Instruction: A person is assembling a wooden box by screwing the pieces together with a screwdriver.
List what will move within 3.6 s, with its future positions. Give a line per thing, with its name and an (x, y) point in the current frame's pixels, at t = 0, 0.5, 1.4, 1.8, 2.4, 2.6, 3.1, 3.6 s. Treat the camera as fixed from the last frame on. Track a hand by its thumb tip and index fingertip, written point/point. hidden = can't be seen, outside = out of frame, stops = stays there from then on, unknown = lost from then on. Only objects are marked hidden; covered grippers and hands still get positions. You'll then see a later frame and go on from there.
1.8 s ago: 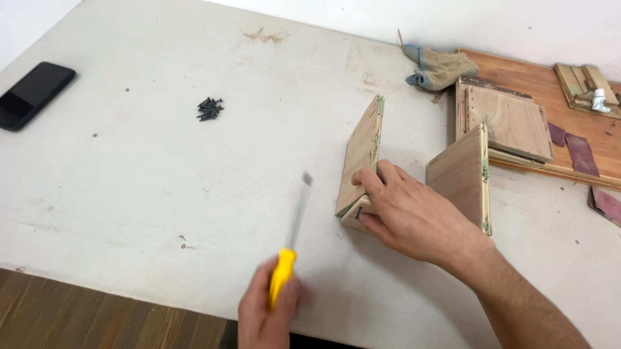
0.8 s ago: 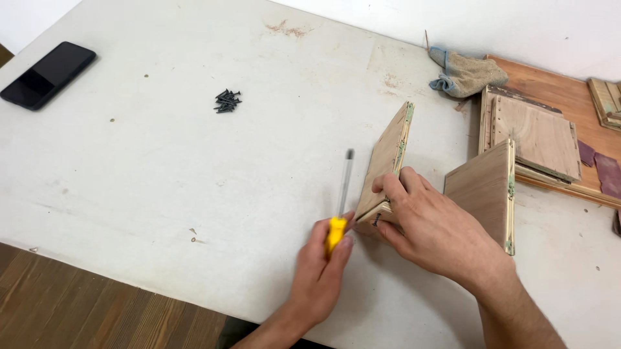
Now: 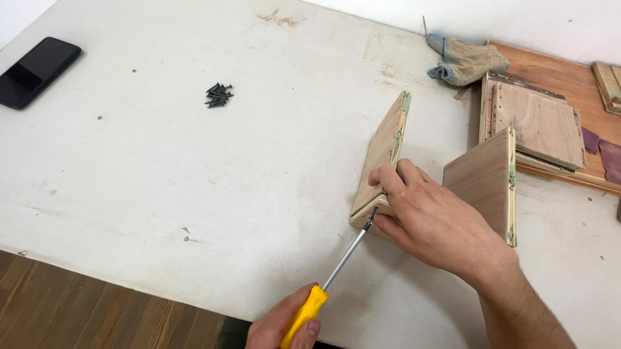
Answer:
yellow-handled screwdriver: (319, 293) (322, 292) (326, 302) (327, 304) (329, 302) (332, 301) (324, 296) (318, 291)
left hand: (311, 318)/(312, 288) (313, 313)/(316, 289) (321, 314)/(344, 317) (315, 305)/(342, 320) (326, 310)/(339, 311) (321, 302)/(349, 309) (323, 296)/(343, 315) (314, 298)/(329, 296)

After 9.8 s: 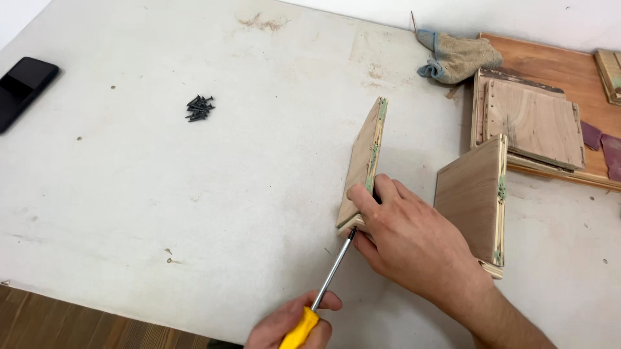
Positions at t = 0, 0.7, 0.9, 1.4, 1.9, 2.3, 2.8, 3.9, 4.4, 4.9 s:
yellow-handled screwdriver: (318, 311) (326, 313) (336, 279) (339, 282) (341, 281) (342, 323) (344, 329) (277, 225) (299, 318) (307, 314)
partly assembled plywood box: (421, 199) (425, 202) (424, 202) (426, 205) (427, 205) (430, 205) (431, 205) (429, 209) (423, 206) (421, 205)
right hand: (357, 233)/(362, 212) (361, 234)/(364, 214) (359, 235)/(365, 216) (361, 235)/(366, 221) (364, 231)/(366, 219) (367, 240)/(368, 222) (365, 236)/(368, 220) (354, 237)/(368, 217) stops

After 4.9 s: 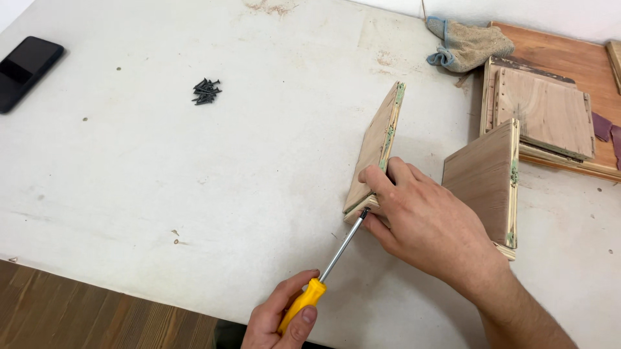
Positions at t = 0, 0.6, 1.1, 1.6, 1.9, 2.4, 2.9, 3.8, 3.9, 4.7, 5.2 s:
yellow-handled screwdriver: (316, 286) (325, 286) (282, 255) (272, 206) (264, 208) stops
partly assembled plywood box: (431, 184) (433, 184) (436, 189) (437, 191) (440, 184) (442, 160) (465, 164) (467, 173) (468, 175) (461, 175) (460, 175)
left hand: (311, 308)/(316, 276) (323, 301)/(319, 273) (284, 278)/(275, 249) (302, 224)/(288, 191) (354, 187)/(354, 183) (383, 164)/(394, 161) (422, 166)/(418, 171) (403, 172)/(395, 151) (359, 162)/(357, 139) (190, 93)/(196, 96) (198, 96)/(197, 98)
right hand: (364, 217)/(372, 194) (366, 215)/(375, 193) (370, 216)/(359, 153) (383, 224)/(388, 199) (394, 224)/(398, 196) (493, 201)/(477, 173) (515, 182)/(493, 155) (516, 192)/(487, 182) (518, 194)/(492, 189) (511, 198)/(480, 183) (512, 204)/(479, 181)

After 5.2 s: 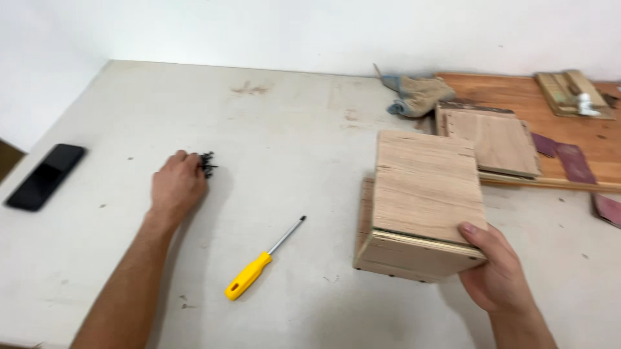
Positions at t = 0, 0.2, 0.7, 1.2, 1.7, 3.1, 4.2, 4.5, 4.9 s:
partly assembled plywood box: (421, 207) (422, 208) (422, 208) (423, 207) (425, 209) (425, 208) (397, 215) (391, 218) (386, 218)
black screw: hidden hidden (197, 159) (379, 259) (379, 249) (388, 273) (388, 273) (388, 273) (399, 286)
left hand: (197, 171)/(196, 172) (195, 171)/(195, 176) (190, 166)/(195, 159) (373, 274)/(374, 276) (373, 261)/(377, 265) (385, 261)/(382, 224) (383, 209)/(379, 214) (376, 220)/(383, 241) (378, 222)/(362, 258)
right hand: (466, 227)/(439, 211) (467, 227)/(440, 209) (467, 226)/(441, 208) (466, 227)/(441, 208) (465, 227)/(440, 209) (461, 229)/(438, 211) (467, 211)/(443, 206) (403, 314)/(414, 300) (405, 289)/(399, 334)

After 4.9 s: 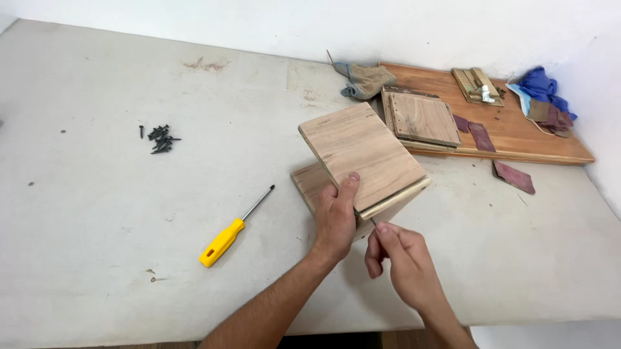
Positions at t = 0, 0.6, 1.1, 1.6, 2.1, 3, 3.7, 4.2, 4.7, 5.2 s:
black screw: (375, 223) (385, 225) (392, 231) (392, 229) (392, 230) (394, 231) (395, 231) hidden hidden hidden
left hand: (354, 175)/(342, 206) (362, 182)/(353, 214) (364, 190)/(353, 222) (365, 193)/(360, 226) (365, 193)/(362, 227) (368, 195)/(364, 229) (368, 194)/(363, 229) (367, 193)/(366, 229) (366, 194)/(376, 220) (367, 192)/(371, 223)
right hand: (379, 226)/(375, 264) (385, 231)/(387, 241) (394, 240)/(393, 246) (398, 231)/(397, 252) (399, 229)/(396, 252) (402, 229)/(396, 261) (401, 233)/(397, 245) (401, 231)/(395, 245) (402, 228)/(397, 243) (403, 225)/(397, 248)

